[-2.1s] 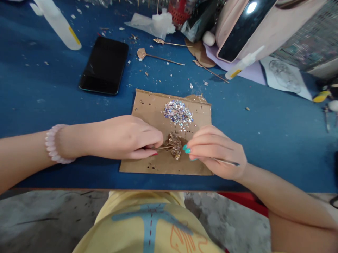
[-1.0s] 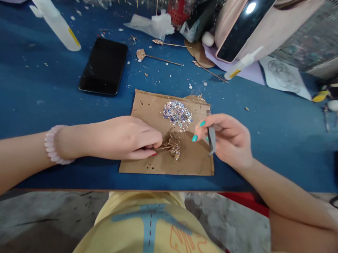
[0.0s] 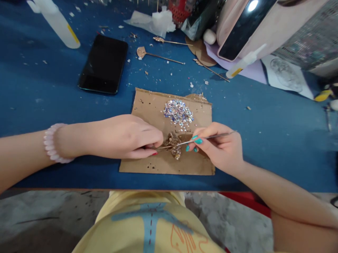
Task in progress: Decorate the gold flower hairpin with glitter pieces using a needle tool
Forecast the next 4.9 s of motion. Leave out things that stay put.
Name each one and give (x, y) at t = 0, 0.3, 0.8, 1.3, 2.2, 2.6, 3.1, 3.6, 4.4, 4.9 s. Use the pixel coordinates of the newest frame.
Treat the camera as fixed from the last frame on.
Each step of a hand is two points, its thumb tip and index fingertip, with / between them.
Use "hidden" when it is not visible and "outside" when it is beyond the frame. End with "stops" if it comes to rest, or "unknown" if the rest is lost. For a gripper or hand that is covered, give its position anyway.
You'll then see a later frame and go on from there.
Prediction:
metal tweezers: (207, 138) (205, 141) (205, 141) (207, 142) (204, 146) (211, 139) (211, 145) (208, 147) (217, 132) (222, 129)
left hand: (155, 147)/(148, 149) (156, 146)/(148, 149) (155, 147)/(148, 149) (155, 147)/(148, 149) (156, 148)/(149, 148) (157, 147)/(149, 149) (155, 139)/(147, 141) stops
right hand: (193, 139)/(199, 146) (188, 144)/(190, 149) (189, 142)/(192, 149) (191, 143)/(193, 150) (189, 148)/(191, 155) (200, 140)/(202, 147) (202, 139)/(205, 156) (201, 139)/(205, 156) (217, 125)/(203, 143) (226, 127)/(203, 137)

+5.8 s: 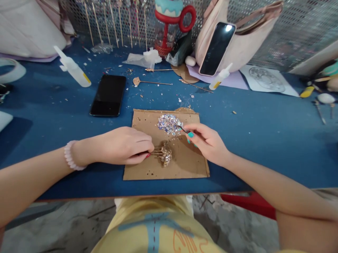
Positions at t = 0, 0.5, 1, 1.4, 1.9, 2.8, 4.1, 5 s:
metal tweezers: (190, 134) (188, 143) (193, 141) (196, 134) (199, 138) (195, 137) (197, 138) (196, 155)
right hand: (187, 133)/(181, 130) (187, 142)/(179, 140) (184, 144)/(180, 144) (189, 136)/(183, 138) (187, 140)/(188, 138) (184, 140)/(186, 143) (185, 140)/(186, 144) (183, 158)/(184, 162)

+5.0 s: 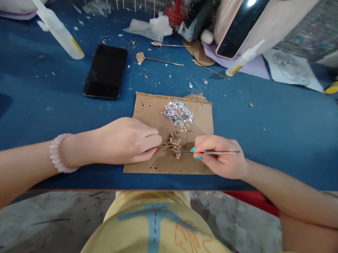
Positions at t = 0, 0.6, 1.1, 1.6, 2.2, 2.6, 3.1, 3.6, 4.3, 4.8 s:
metal tweezers: (210, 153) (209, 154) (211, 156) (214, 153) (218, 140) (214, 127) (209, 142) (208, 156) (206, 152) (207, 153)
left hand: (159, 145)/(145, 148) (158, 146)/(146, 148) (157, 145)/(147, 148) (158, 146)/(146, 148) (157, 145)/(146, 148) (156, 146)/(148, 148) (158, 138)/(159, 140) (165, 145)/(170, 147) (162, 141)/(169, 148) (169, 142)/(169, 149)
right hand: (194, 154)/(194, 158) (192, 156)/(191, 159) (193, 157)/(192, 162) (197, 155)/(196, 160) (203, 142)/(201, 147) (201, 129)/(201, 131) (197, 146)/(192, 146) (190, 160)/(184, 154) (190, 157)/(184, 151) (194, 160)/(188, 153)

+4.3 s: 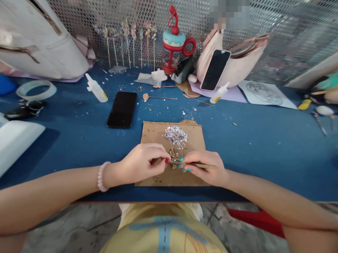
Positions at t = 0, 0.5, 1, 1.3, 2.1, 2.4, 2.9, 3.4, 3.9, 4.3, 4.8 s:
metal tweezers: (196, 164) (196, 164) (200, 163) (198, 169) (194, 174) (194, 175) (194, 175) (193, 177) (193, 177) (193, 179) (194, 184)
left hand: (164, 157)/(169, 163) (169, 158)/(170, 164) (168, 156)/(171, 160) (166, 158)/(169, 163) (167, 164)/(169, 169) (164, 165)/(169, 170) (162, 164)/(168, 169) (165, 165)/(167, 171) (163, 164)/(168, 169) (166, 169)/(169, 173) (163, 175)/(166, 176)
right hand: (185, 169)/(181, 165) (187, 170)/(183, 165) (190, 170)/(186, 165) (189, 170)/(183, 168) (184, 179)/(180, 179) (185, 179)/(181, 181) (186, 179)/(182, 182) (187, 180)/(182, 183) (189, 180)/(183, 183) (192, 185)/(185, 186) (191, 187)/(187, 191)

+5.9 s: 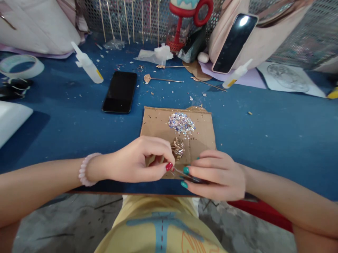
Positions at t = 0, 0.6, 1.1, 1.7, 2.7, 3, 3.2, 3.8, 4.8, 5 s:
metal tweezers: (198, 180) (200, 180) (201, 178) (204, 178) (205, 169) (209, 163) (213, 155) (215, 129) (210, 125) (210, 127)
brown cardboard sheet: (177, 143) (177, 143) (177, 143) (177, 143) (177, 143) (177, 143) (177, 143) (177, 143) (179, 144) (182, 148)
left hand: (167, 164)/(168, 173) (163, 159)/(159, 168) (168, 173)/(153, 169) (168, 167)/(169, 166) (161, 159)/(163, 165) (160, 157)/(151, 164) (156, 138)/(145, 144) (149, 118)/(161, 111) (156, 125)/(162, 119) (157, 129)/(164, 123)
right hand: (191, 180)/(188, 185) (196, 181)/(191, 186) (197, 180)/(191, 184) (199, 188)/(186, 181) (203, 176)/(187, 173) (206, 166)/(190, 164) (208, 156)/(194, 156) (205, 129)/(204, 129) (201, 124)/(198, 126) (201, 125)/(195, 126)

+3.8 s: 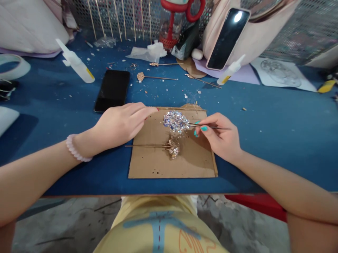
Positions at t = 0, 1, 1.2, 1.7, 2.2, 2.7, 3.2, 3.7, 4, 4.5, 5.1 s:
brown cardboard sheet: (173, 141) (174, 142) (177, 147) (179, 149) stops
left hand: (143, 117)/(155, 110) (150, 124)/(156, 118) (152, 128)/(159, 122) (153, 130)/(159, 123) (155, 136)/(159, 118) (155, 134)/(160, 119) stops
right hand: (199, 126)/(198, 127) (195, 121)/(192, 124) (195, 123)/(190, 124) (197, 122)/(192, 125) (198, 128)/(194, 129) (197, 129)/(194, 130) (195, 130)/(192, 132) (196, 127)/(191, 129) (195, 127)/(191, 129) (195, 129)/(191, 131) (196, 124)/(192, 126)

